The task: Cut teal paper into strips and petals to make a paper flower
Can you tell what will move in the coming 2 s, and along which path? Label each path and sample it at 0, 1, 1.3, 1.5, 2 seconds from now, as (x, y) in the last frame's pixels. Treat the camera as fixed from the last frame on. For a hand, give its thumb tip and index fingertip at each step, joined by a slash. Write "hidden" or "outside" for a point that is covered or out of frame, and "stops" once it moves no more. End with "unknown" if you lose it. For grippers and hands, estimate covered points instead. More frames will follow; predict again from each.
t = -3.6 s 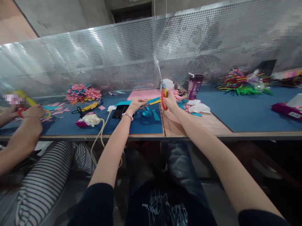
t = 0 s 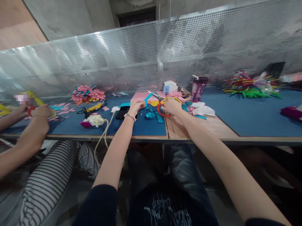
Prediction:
scissors with red and yellow handles: (163, 102) (172, 100) (173, 105) (173, 106) (175, 109)
narrow teal paper strip: (148, 97) (148, 98) (153, 98) (154, 98) (160, 99)
left hand: (145, 102)/(145, 102) (145, 101)/(145, 102) (148, 102)/(148, 103) (149, 103)/(149, 103) (155, 106)/(155, 106)
right hand: (162, 108)/(165, 104) (171, 104)/(176, 103) (172, 106)/(176, 103) (169, 100)/(173, 103) (162, 98)/(162, 101)

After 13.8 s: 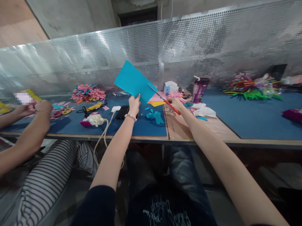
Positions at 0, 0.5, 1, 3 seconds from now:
right hand: (166, 106)/(167, 106) (166, 105)/(168, 106) (166, 105)/(168, 106) (159, 106)/(166, 106)

